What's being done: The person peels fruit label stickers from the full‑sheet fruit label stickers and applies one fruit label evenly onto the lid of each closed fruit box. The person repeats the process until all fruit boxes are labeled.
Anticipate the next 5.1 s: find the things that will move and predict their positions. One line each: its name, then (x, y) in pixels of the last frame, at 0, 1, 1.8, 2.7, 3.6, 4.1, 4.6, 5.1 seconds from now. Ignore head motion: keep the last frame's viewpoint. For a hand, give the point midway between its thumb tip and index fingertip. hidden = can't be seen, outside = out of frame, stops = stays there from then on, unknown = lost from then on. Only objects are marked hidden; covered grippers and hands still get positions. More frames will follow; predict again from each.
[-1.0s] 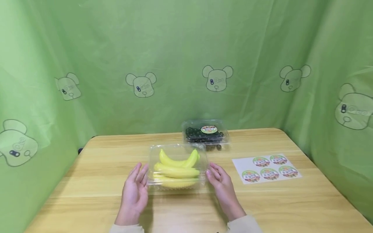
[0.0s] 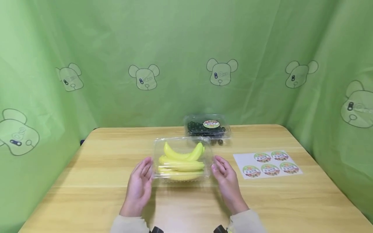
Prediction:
clear plastic box of bananas: (183, 160) (192, 164) (195, 166) stops
left hand: (157, 158) (168, 163) (176, 170) (178, 173) (180, 172) stops
right hand: (222, 159) (232, 162) (236, 164) (237, 165) stops

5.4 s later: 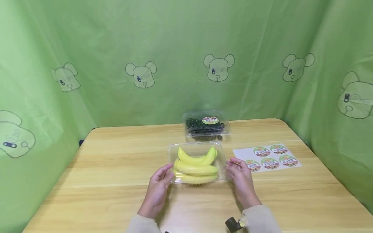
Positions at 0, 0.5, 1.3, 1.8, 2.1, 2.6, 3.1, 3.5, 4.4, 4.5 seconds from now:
left hand: (183, 168) (183, 168) (182, 168) (182, 168) (182, 168) (183, 168) (183, 168) (183, 168) (182, 163) (180, 159)
right hand: (237, 162) (241, 161) (264, 157) (269, 159) (270, 161) (270, 165) stops

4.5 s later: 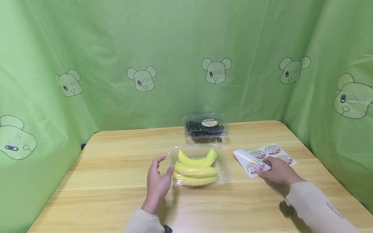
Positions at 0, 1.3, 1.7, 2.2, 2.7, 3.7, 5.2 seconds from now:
white sheet of fruit labels: (265, 159) (262, 158) (260, 156) (260, 153) (259, 150) (257, 152) (253, 150)
round fruit label sticker: (256, 167) (258, 165) (260, 162) (265, 157) (265, 153) (265, 155) (262, 162)
left hand: (179, 161) (252, 187) (262, 177) (265, 163) (259, 152) stops
right hand: (268, 166) (270, 163) (271, 160) (277, 156) (275, 152) (274, 154) (266, 160)

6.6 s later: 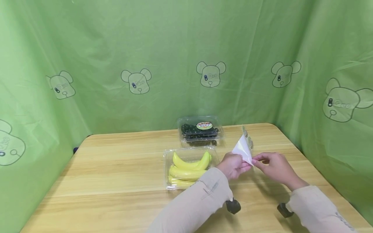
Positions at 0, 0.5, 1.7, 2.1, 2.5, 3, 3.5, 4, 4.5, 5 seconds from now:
round fruit label sticker: hidden hidden (256, 159) (258, 157) (260, 154) (259, 154) (259, 155) (260, 155) (262, 155) (264, 154)
left hand: (254, 157) (253, 157) (253, 155) (254, 150) (256, 146) (254, 149) (253, 150) (252, 151) stops
right hand: (260, 161) (262, 160) (267, 158) (269, 156) (271, 153) (272, 152) (274, 153) (276, 153) (279, 151) (283, 149)

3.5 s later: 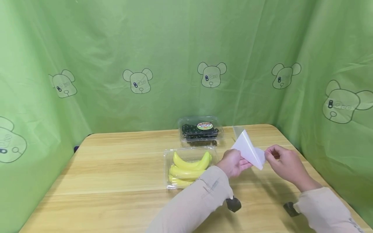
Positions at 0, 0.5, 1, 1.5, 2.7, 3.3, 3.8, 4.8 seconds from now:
white sheet of fruit labels: (246, 146) (245, 147) (245, 148) (245, 150) (249, 157) (251, 158) (251, 159) (251, 164)
round fruit label sticker: (259, 155) (260, 155) (262, 155) (264, 154) (270, 151) (269, 152) (267, 153) (264, 150)
left hand: (253, 151) (252, 151) (252, 151) (250, 153) (246, 153) (247, 152) (244, 149) (259, 142)
right hand: (274, 153) (276, 153) (279, 152) (282, 150) (291, 149) (290, 151) (286, 149) (284, 152)

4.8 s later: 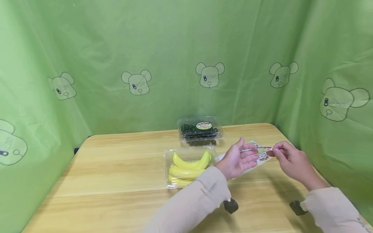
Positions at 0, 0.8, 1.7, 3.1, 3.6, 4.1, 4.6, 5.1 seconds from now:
round fruit label sticker: (262, 149) (264, 152) (261, 154) (249, 155) (243, 155) (238, 151) (232, 150) (226, 150)
left hand: (257, 141) (258, 145) (259, 146) (253, 149) (248, 152) (244, 151) (235, 150) (228, 150)
right hand: (281, 150) (278, 150) (275, 149) (262, 151) (257, 154) (251, 152) (246, 150) (242, 149)

